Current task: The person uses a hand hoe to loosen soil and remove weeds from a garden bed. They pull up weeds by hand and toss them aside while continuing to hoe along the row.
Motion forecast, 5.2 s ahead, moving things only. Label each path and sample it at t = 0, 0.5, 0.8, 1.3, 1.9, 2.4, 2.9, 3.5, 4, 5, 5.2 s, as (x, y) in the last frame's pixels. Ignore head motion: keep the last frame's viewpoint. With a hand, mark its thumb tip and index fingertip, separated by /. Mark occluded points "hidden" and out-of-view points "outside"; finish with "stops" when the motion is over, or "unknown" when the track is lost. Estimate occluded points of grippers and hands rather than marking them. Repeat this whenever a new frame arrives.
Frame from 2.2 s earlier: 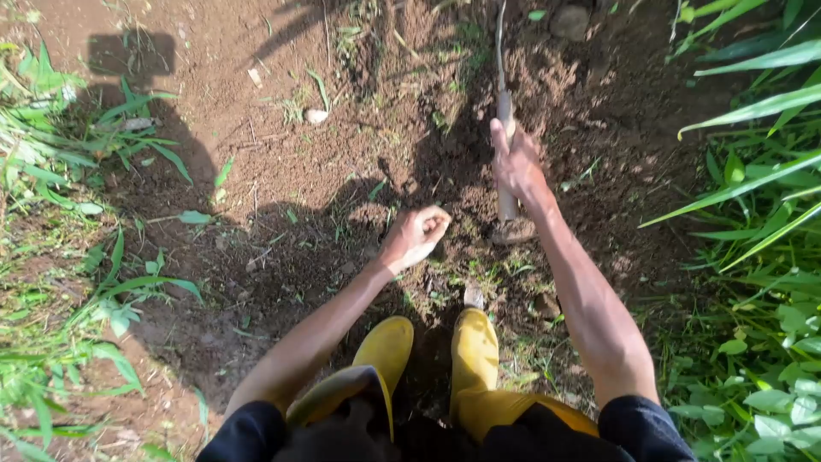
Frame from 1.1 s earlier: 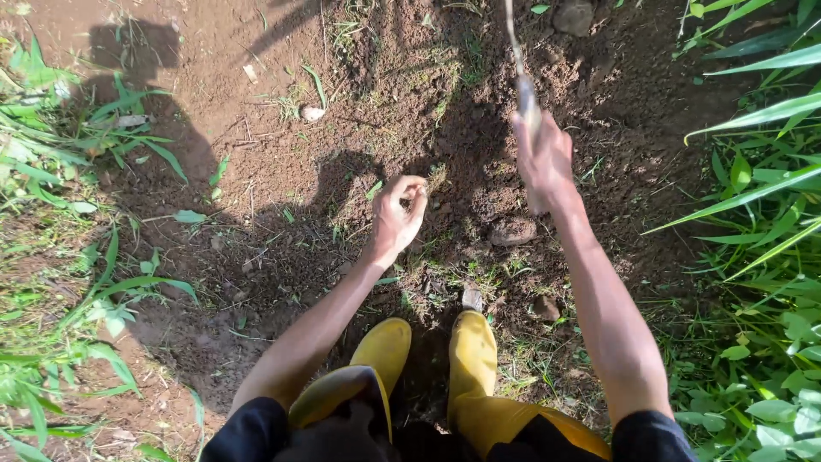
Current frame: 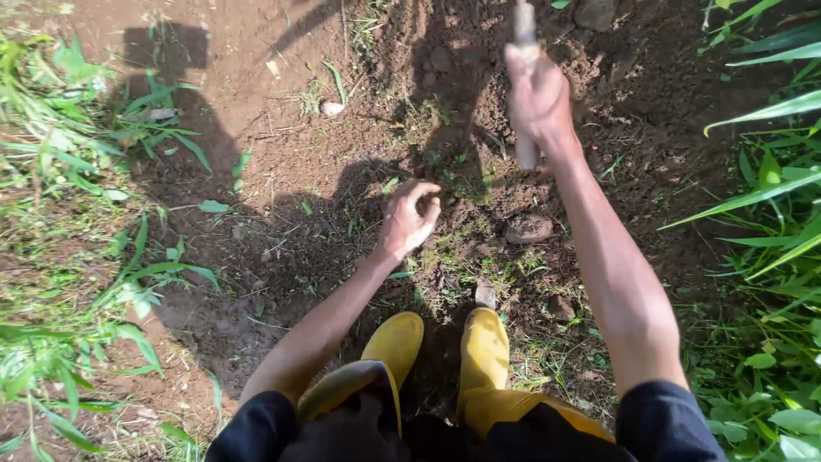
curved hand hoe with wooden handle: (523, 15) (464, 86) (479, 93) (478, 87) (518, 203) (527, 229) (703, 219) (684, 221) (584, 296) (562, 311) (610, 287)
left hand: (434, 200)/(436, 188) (423, 205)/(428, 194) (431, 207)/(437, 196) (415, 205)/(420, 194) (408, 191)/(413, 180) (417, 196)/(423, 184) (442, 213)/(449, 201) (468, 237)/(476, 226) (469, 230)/(479, 219) (473, 256)/(473, 226) (457, 251)/(453, 228)
right hand: (511, 54)/(510, 80) (461, 124)/(473, 121) (484, 149)/(499, 166) (472, 128)/(488, 137) (522, 256)/(532, 267) (559, 271)/(559, 256) (669, 241)/(648, 255) (643, 230)/(636, 249) (563, 320)/(561, 331) (549, 346)/(550, 360) (589, 321)/(596, 328)

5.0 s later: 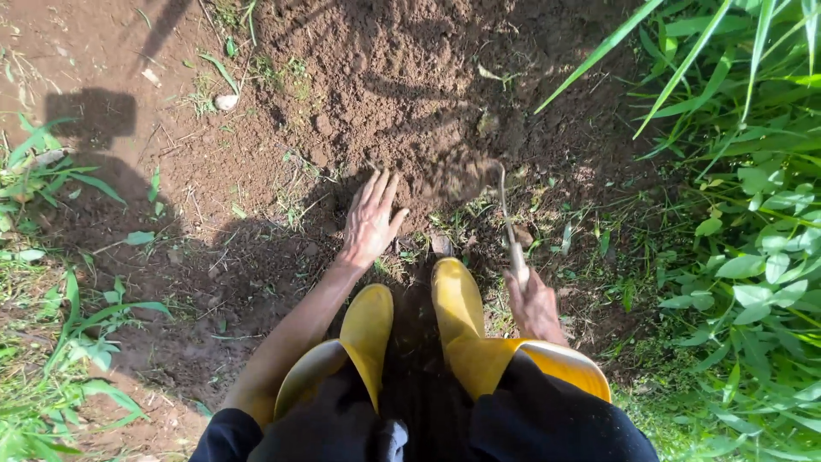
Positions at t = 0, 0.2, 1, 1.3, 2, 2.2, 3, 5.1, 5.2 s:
curved hand hoe with wooden handle: (511, 234) (541, 194) (422, 130) (452, 195) (281, 42) (291, 97) (299, 63) (314, 61) (327, 112)
left hand: (405, 206)/(396, 176) (392, 206)/(382, 186) (260, 68)/(305, 52) (260, 96)/(301, 81) (306, 171)/(320, 174) (319, 176)/(329, 177) (357, 234)/(362, 235) (366, 237)/(364, 241) (359, 230)/(358, 235)
right hand: (506, 270)/(513, 284) (529, 232)/(542, 238) (440, 168)/(441, 145) (472, 235)/(475, 225) (299, 94)/(324, 100) (299, 122)/(318, 129) (316, 111)/(329, 113) (361, 90)/(348, 86) (371, 143)/(354, 136)

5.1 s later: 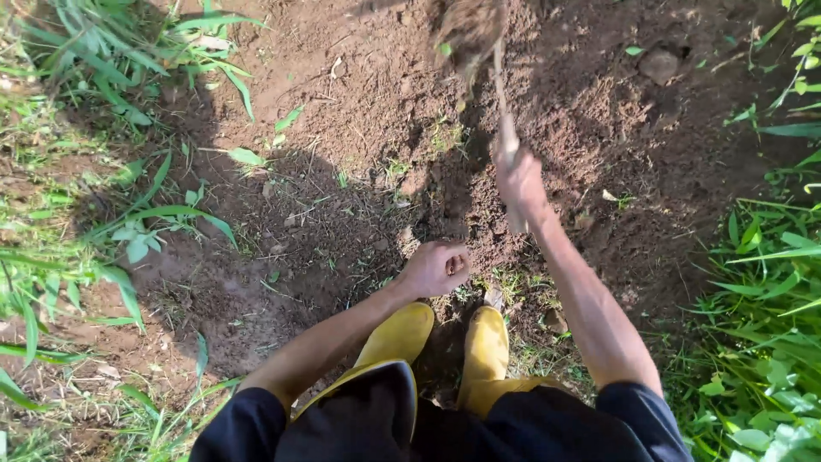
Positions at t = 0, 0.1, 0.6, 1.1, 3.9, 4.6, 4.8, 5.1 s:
curved hand hoe with wooden handle: (503, 103) (492, 149) (585, 109) (548, 168) (562, 234) (578, 219) (539, 274) (609, 232)
left hand: (469, 269)/(463, 271) (470, 260)/(464, 264) (438, 185)/(444, 182) (441, 176)/(448, 170) (467, 213)/(475, 212) (474, 220)/(480, 220) stops
right hand: (527, 147)/(517, 137) (515, 194)/(503, 180) (557, 156)/(566, 178) (534, 209)/(535, 217) (584, 280)/(580, 279) (549, 273)/(571, 260) (535, 322)/(539, 298) (586, 277)/(591, 267)

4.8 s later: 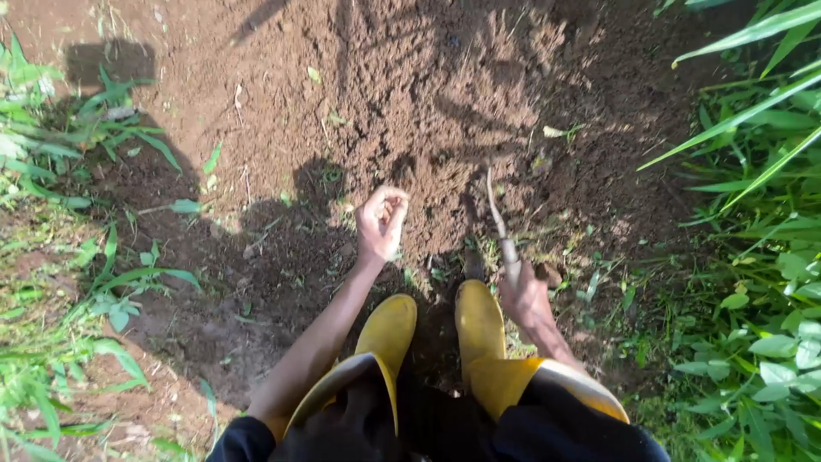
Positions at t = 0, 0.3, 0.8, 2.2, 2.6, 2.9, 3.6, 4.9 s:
curved hand hoe with wooden handle: (502, 231) (548, 167) (451, 81) (564, 234) (559, 306) (587, 308) (621, 341) (555, 257)
left hand: (399, 199)/(407, 197) (403, 199)/(410, 197) (392, 202)/(399, 201) (386, 195)/(394, 192) (418, 201)/(427, 199) (443, 213)/(450, 213) (455, 235)/(461, 234) (433, 181)/(435, 175)
right hand: (510, 280)/(509, 255) (539, 221)/(543, 208) (458, 142)/(462, 139) (558, 298)/(559, 288) (558, 362)/(562, 354) (574, 355)/(591, 348) (581, 390)/(596, 391) (551, 316)/(557, 317)

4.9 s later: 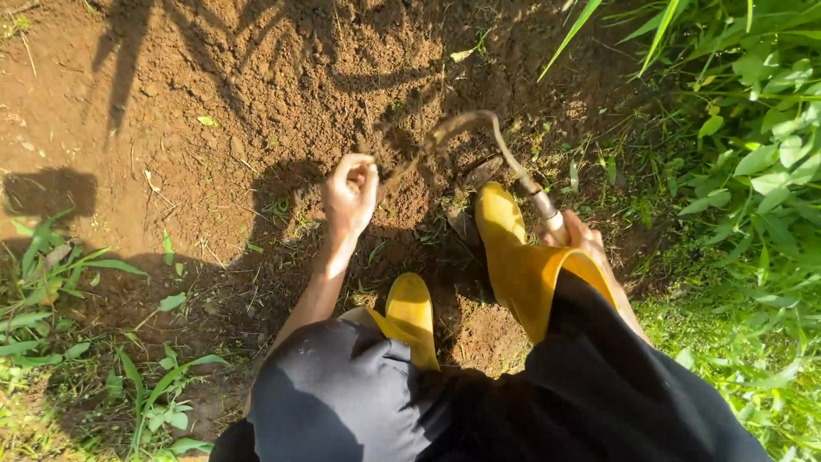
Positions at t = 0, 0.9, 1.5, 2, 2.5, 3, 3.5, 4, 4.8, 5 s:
curved hand hoe with wooden handle: (523, 177) (506, 184) (633, 196) (657, 168) (664, 150) (682, 164) (699, 139) (668, 161) (632, 191) (642, 190)
bunch of leafy green weeds: hidden hidden hidden hidden (615, 19) (563, 38) (561, 90) (559, 101) (539, 116) (516, 120)
left hand: (373, 169)/(372, 162) (238, 343)/(220, 344) (432, 193)/(430, 184) (634, 187)/(624, 179) (629, 83)/(631, 76) (627, 83)/(627, 85) (612, 102)/(607, 120) (620, 113)/(633, 123) (590, 174)/(575, 190) (542, 184)/(534, 196)
right hand: (543, 235)/(550, 232) (524, 236)/(544, 237) (610, 232)/(603, 240) (646, 175)/(626, 182) (646, 172)/(622, 177) (677, 166)/(655, 171) (673, 155)/(655, 168) (645, 179)/(631, 191) (621, 225)/(604, 226) (634, 215)/(607, 225)

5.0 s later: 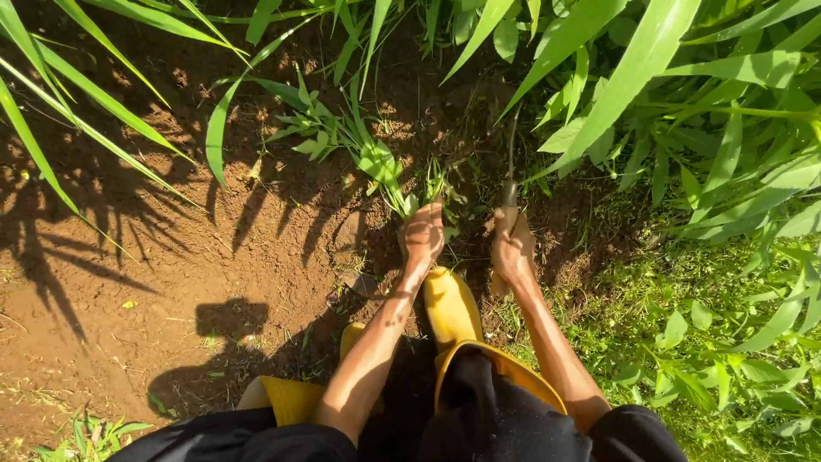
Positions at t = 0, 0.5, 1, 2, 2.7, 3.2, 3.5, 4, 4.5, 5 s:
curved hand hoe with wooden handle: (511, 177) (515, 158) (510, 166) (530, 179) (502, 252) (500, 176) (493, 191) (490, 198) (520, 227) (478, 126)
bunch of leafy green weeds: (377, 162) (376, 169) (376, 160) (379, 165) (376, 166) (370, 163) (381, 154) (383, 174) (370, 169) (431, 191)
left hand: (436, 203)/(438, 216) (428, 210)/(432, 221) (423, 192)/(427, 200) (431, 196)/(435, 212) (456, 198)/(439, 186) (370, 186)/(378, 186) (435, 170)/(419, 172) (412, 206)/(410, 208) (428, 184)/(389, 166) (478, 214)/(480, 211)
right hand: (502, 213)/(503, 222) (497, 194)/(502, 204) (491, 198)/(493, 214) (514, 216)/(512, 231) (496, 292)/(500, 298) (497, 238)/(497, 224) (480, 236)/(480, 245) (490, 247)/(494, 250) (512, 269)/(516, 272) (486, 168)/(498, 180)

